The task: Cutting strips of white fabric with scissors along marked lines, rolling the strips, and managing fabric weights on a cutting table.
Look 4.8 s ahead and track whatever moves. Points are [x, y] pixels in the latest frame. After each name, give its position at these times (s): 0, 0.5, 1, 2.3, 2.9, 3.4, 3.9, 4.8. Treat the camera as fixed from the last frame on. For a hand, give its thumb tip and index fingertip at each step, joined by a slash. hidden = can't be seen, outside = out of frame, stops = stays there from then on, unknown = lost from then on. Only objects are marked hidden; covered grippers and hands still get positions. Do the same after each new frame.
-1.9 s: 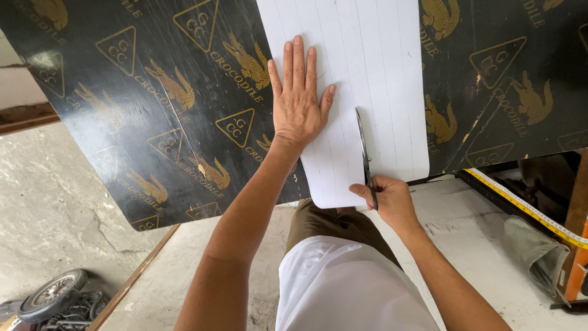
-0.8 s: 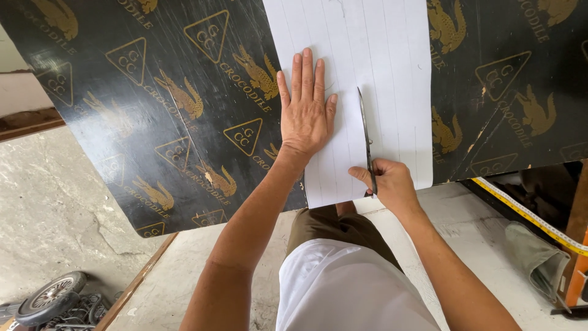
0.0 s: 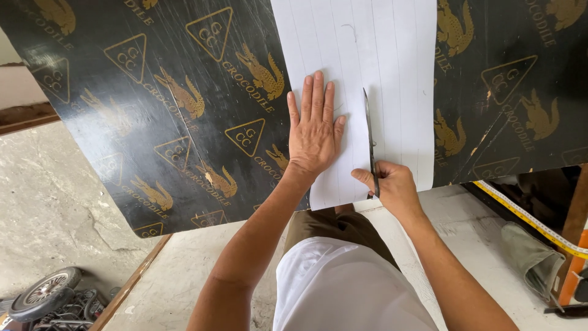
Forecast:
black-handled scissors: [371, 143] [371, 143] [370, 132] [365, 88] [362, 68] [359, 52] [375, 147] [374, 143]
white lined fabric sheet: [358, 97] [357, 92] [357, 88] [356, 66] [353, 59] [357, 73] [361, 88] [366, 91]
right hand: [351, 172]/[370, 189] [351, 169]/[370, 187] [350, 159]/[370, 177] [343, 115]/[366, 139] [341, 97]/[364, 122] [339, 78]/[358, 109] [357, 174]/[386, 185] [356, 171]/[390, 185]

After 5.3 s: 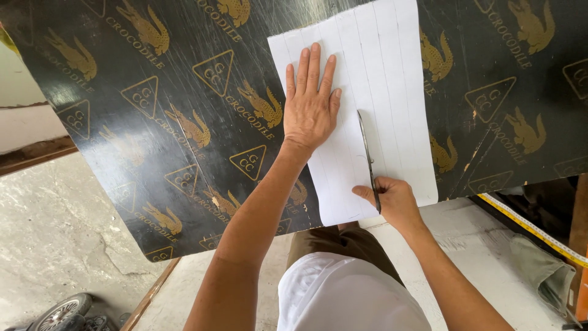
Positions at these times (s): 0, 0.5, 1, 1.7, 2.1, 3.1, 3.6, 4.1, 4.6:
black-handled scissors: [369, 162] [367, 148] [364, 134] [362, 122] [357, 101] [350, 74] [373, 30] outside outside
white lined fabric sheet: [358, 115] [357, 112] [356, 111] [354, 111] [356, 110] [327, 128] [341, 139] [408, 107] [456, 86]
left hand: [339, 88]/[333, 54] [338, 87]/[332, 55] [338, 88]/[332, 55] [337, 88]/[332, 54] [338, 88]/[332, 53] [338, 88]/[331, 54] [372, 93]/[361, 51] [458, 59]/[470, 19] [505, 14]/outside
right hand: [354, 187]/[383, 201] [351, 176]/[383, 189] [348, 162]/[379, 176] [345, 149]/[372, 168] [340, 128]/[364, 148] [331, 102]/[355, 125] [363, 68]/[373, 77] outside [551, 13]/outside

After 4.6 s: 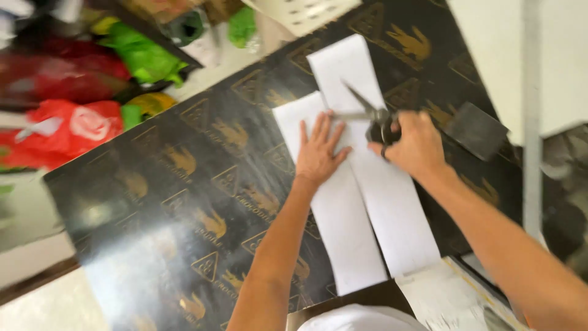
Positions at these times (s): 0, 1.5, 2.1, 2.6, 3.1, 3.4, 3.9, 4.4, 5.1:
black-handled scissors: [375, 115] [295, 304] [331, 324] [323, 327] [331, 330] [328, 322] [325, 318] stops
white lined fabric sheet: [335, 198] [259, 225] [271, 234] [281, 247] [283, 255] stops
gray angular stone weight: [390, 131] [355, 200] hidden hidden hidden hidden hidden hidden hidden
left hand: [350, 150]/[343, 124] [292, 303]/[287, 284] [293, 275]/[283, 257] [293, 287]/[285, 264] [292, 288]/[286, 265] [291, 290]/[284, 266] [291, 290]/[284, 266] [291, 289]/[284, 266] [287, 283]/[278, 262]
right hand: [374, 150]/[401, 134] [288, 325]/outside outside outside outside outside outside outside outside

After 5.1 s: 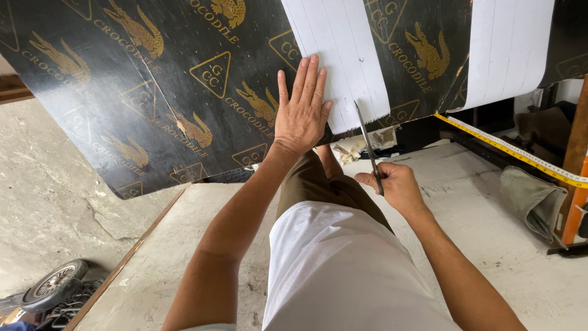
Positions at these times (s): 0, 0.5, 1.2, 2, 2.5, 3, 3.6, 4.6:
black-handled scissors: [369, 147] [363, 137] [360, 125] [355, 107] [353, 101] [350, 91] [345, 73] [335, 41]
white lined fabric sheet: [336, 61] [336, 59] [335, 54] [333, 46] [328, 29] [326, 22] [322, 12] outside
left hand: [333, 99]/[325, 68] [331, 100]/[323, 68] [330, 101]/[324, 67] [330, 100]/[324, 65] [305, 11]/outside stops
right hand: [356, 178]/[379, 189] [348, 167]/[367, 177] [342, 154]/[362, 165] [338, 136]/[358, 151] [336, 131]/[357, 149] [335, 124]/[358, 140] [329, 108]/[356, 125] [315, 75]/[341, 93]

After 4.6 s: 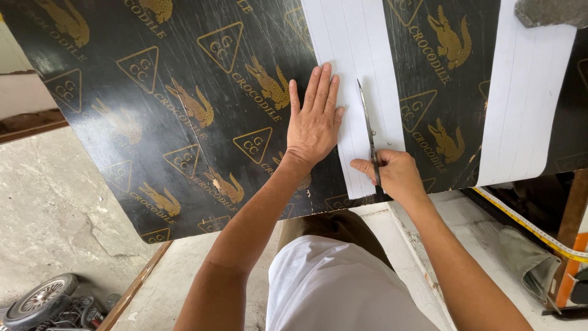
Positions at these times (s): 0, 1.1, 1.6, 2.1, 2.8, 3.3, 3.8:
black-handled scissors: [370, 134] [365, 106] [362, 95] [360, 82] [379, 212] [377, 197] [377, 197]
white lined fabric sheet: [356, 94] [352, 79] [351, 75] [349, 75] [354, 122] [361, 132] [360, 130]
left hand: [343, 108]/[338, 75] [343, 107]/[338, 74] [342, 107]/[337, 75] [343, 108]/[338, 75] [349, 165]/[351, 142] [350, 153]/[349, 126] [349, 153]/[348, 125]
right hand: [351, 162]/[372, 178] [345, 137]/[366, 154] [343, 125]/[363, 142] [341, 114]/[360, 131] [368, 236]/[381, 248] [360, 221]/[376, 232] [361, 220]/[376, 234]

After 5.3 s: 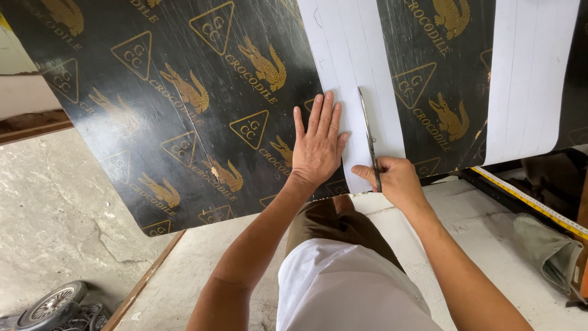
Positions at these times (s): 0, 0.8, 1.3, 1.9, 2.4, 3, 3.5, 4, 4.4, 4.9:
black-handled scissors: [370, 140] [368, 129] [366, 119] [362, 102] [359, 87] [355, 71] [353, 58] [346, 40] [371, 157] [375, 184]
white lined fabric sheet: [353, 92] [354, 81] [350, 74] [350, 66] [350, 61] [347, 52] [345, 50] [342, 49] [337, 70] [354, 107]
left hand: [347, 134]/[340, 103] [334, 65]/[329, 31] [333, 64]/[328, 30] [333, 64]/[327, 29] [332, 65]/[329, 30] [330, 65]/[329, 29] [331, 65]/[328, 30] [330, 64]/[327, 29] [350, 163]/[347, 140] [350, 132]/[342, 94]
right hand: [352, 169]/[370, 184] [350, 156]/[371, 176] [348, 148]/[370, 167] [343, 131]/[364, 151] [338, 117]/[361, 137] [336, 104]/[360, 123] [333, 89]/[354, 109] [327, 69]/[346, 93] [359, 186]/[376, 196] [360, 211]/[374, 219]

